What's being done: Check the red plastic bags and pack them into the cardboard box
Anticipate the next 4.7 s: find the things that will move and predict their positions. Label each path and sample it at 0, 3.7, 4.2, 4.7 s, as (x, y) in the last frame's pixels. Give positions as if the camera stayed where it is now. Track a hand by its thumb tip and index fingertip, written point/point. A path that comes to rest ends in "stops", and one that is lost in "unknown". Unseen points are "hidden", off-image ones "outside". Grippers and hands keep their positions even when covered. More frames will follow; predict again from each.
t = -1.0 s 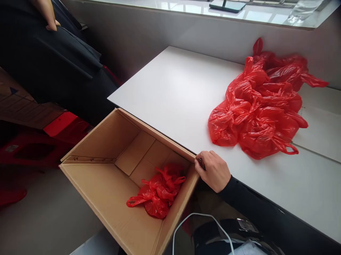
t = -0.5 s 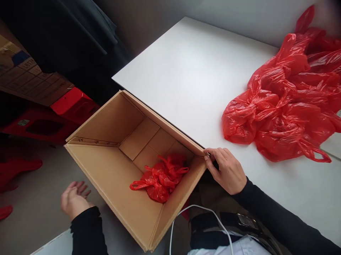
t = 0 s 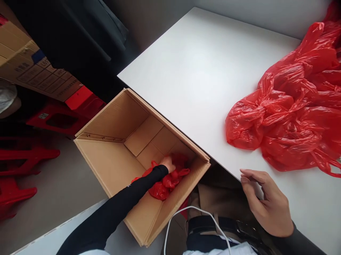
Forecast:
red plastic bag: hidden (127, 127) (150, 111) (150, 111)

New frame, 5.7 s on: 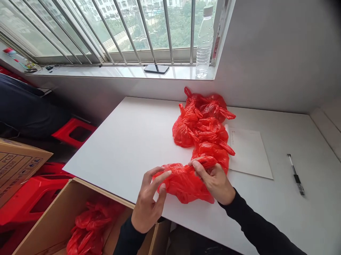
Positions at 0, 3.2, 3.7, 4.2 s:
red plastic bag: (184, 182) hidden hidden (103, 211)
red plastic bag: (213, 155) (213, 155) (213, 155) (202, 179)

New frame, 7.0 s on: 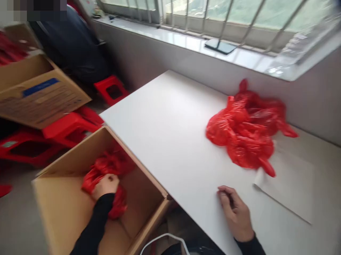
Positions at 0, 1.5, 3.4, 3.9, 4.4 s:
red plastic bag: (111, 194) (118, 184) hidden hidden (119, 191)
red plastic bag: (224, 126) (224, 126) (242, 99) (219, 109) (167, 121)
left hand: (119, 168)/(116, 170) (118, 174)/(116, 174) (254, 105)/(250, 102) (220, 105)/(214, 100) (157, 113)/(157, 116)
right hand: (226, 197)/(223, 192) (228, 203)/(225, 197) unknown

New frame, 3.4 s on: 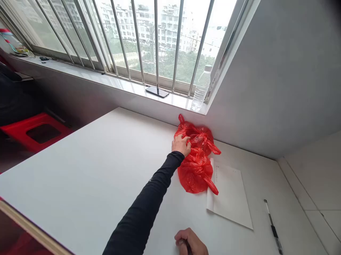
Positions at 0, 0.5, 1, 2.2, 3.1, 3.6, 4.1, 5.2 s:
red plastic bag: (184, 133) (171, 143) (104, 180) outside hidden hidden hidden hidden
red plastic bag: (195, 172) (195, 172) (195, 172) (195, 172) (195, 172) (197, 169) (188, 170) (195, 196)
left hand: (190, 140)/(187, 138) (166, 143)/(161, 139) (77, 183)/(82, 182) outside unknown

